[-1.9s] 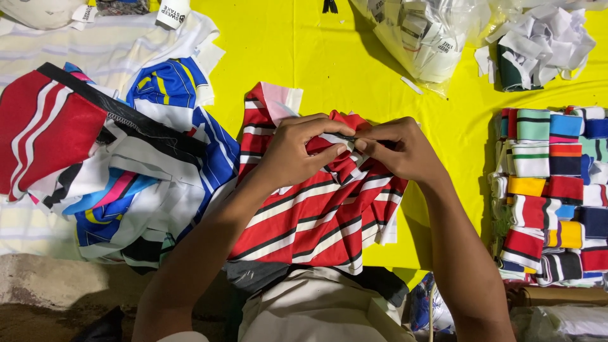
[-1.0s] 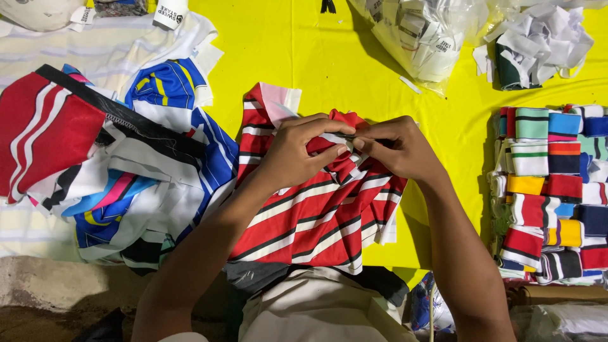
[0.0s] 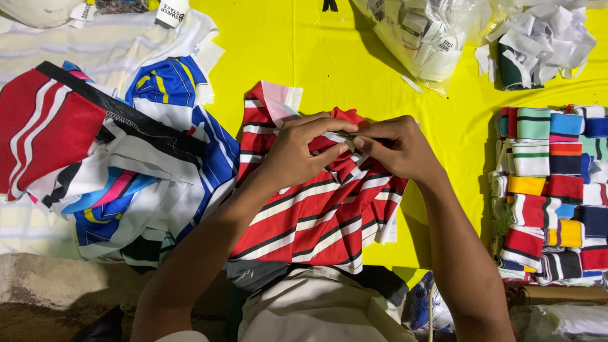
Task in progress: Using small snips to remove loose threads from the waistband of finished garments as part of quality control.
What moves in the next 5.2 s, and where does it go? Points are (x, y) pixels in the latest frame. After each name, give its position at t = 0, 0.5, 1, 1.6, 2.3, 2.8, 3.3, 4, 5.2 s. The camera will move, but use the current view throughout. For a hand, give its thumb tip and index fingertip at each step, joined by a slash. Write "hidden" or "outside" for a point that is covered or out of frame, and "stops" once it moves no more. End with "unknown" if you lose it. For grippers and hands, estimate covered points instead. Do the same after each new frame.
small thread snips: (359, 137) (358, 138) (355, 137) (357, 136) (360, 137) (378, 108) (378, 116) (382, 111) (391, 114)
left hand: (346, 145)/(359, 127) (342, 142)/(358, 127) (339, 142)/(358, 129) (342, 142)/(358, 128) (341, 142)/(358, 124) (334, 132)/(352, 99) (326, 120)/(334, 111) (326, 124)/(345, 116) (337, 139)/(340, 130)
right hand: (356, 139)/(341, 139) (357, 140)/(341, 138) (355, 139)/(341, 136) (356, 138)/(341, 138) (359, 136)/(342, 135) (370, 123)/(356, 100) (355, 126)/(353, 120) (358, 127)/(357, 112) (364, 122)/(370, 94)

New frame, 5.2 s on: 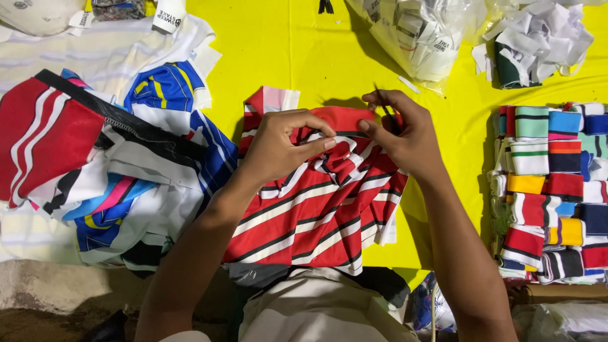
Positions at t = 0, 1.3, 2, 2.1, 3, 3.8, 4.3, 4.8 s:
small thread snips: (389, 114) (360, 135) (361, 136) (360, 136) (356, 139) stops
left hand: (335, 140)/(338, 131) (338, 138)/(345, 126) (338, 137)/(348, 126) (335, 135)/(347, 124) (335, 142)/(350, 130) stops
right hand: (362, 122)/(367, 94) (356, 138)/(339, 128) (356, 136)/(340, 127) (357, 138)/(341, 127) (357, 142)/(340, 133) (358, 142)/(341, 133) (360, 141)/(344, 132) (355, 146)/(341, 138)

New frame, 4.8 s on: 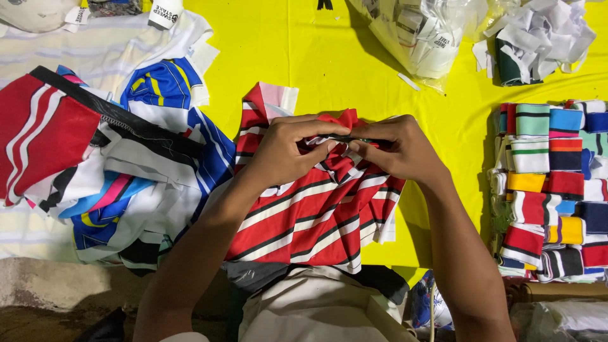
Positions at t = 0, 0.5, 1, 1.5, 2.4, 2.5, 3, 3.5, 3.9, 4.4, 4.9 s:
small thread snips: (353, 139) (353, 138) (353, 138) (360, 140) (378, 123) (377, 122) (375, 116) (374, 114) (374, 115) (381, 112) (356, 133)
left hand: (332, 142)/(351, 130) (333, 142)/(352, 127) (336, 144)/(353, 128) (334, 144)/(351, 127) (323, 126)/(328, 129) (326, 128)/(325, 142) (313, 118)/(312, 117) (332, 136)/(336, 113) (312, 126)/(333, 136) (327, 130)/(337, 126) (329, 126)/(333, 118)
right hand: (353, 145)/(339, 137) (352, 143)/(338, 135) (352, 142)/(337, 136) (361, 146)/(347, 135) (354, 138)/(356, 130) (355, 137)/(355, 130) (360, 124)/(361, 128) (361, 120)/(360, 123) (361, 121)/(358, 124) (362, 114)/(353, 99) (356, 136)/(337, 128)

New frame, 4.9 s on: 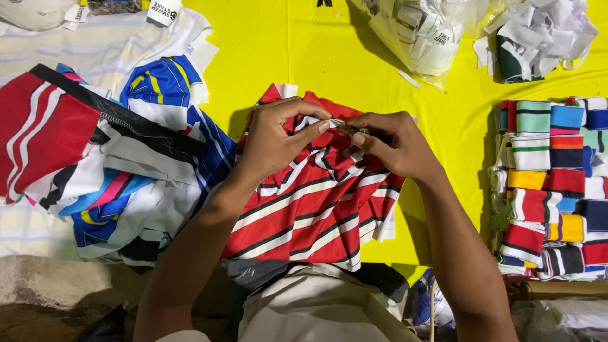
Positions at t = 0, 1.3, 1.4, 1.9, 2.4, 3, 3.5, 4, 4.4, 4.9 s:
left hand: (328, 123)/(333, 116) (329, 124)/(334, 111) (330, 126)/(336, 112) (331, 132)/(342, 121) (334, 135)/(344, 124) (336, 135)/(346, 123) (335, 136)/(347, 122) (337, 137)/(347, 122) (330, 133)/(346, 122) (336, 136)/(351, 124)

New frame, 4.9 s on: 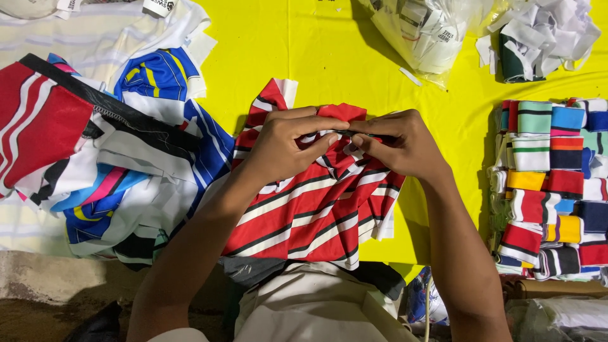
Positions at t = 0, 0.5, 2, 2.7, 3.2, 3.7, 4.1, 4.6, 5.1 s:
small thread snips: (357, 134) (357, 134) (355, 135) (355, 134) (351, 133) (351, 134) (352, 133) (374, 122) (377, 115)
left hand: (338, 134)/(353, 121) (337, 136)/(353, 121) (332, 136)/(352, 122) (331, 136)/(351, 119) (332, 136)/(353, 121) (331, 137)/(352, 121) (331, 139)/(352, 123) (324, 141)/(348, 135) (328, 132)/(328, 122)
right hand: (360, 138)/(343, 124) (360, 135)/(342, 122) (357, 136)/(339, 125) (359, 138)/(342, 123) (354, 137)/(337, 126) (353, 137)/(336, 126) (354, 137)/(336, 127) (350, 137)/(343, 120) (355, 126)/(355, 124)

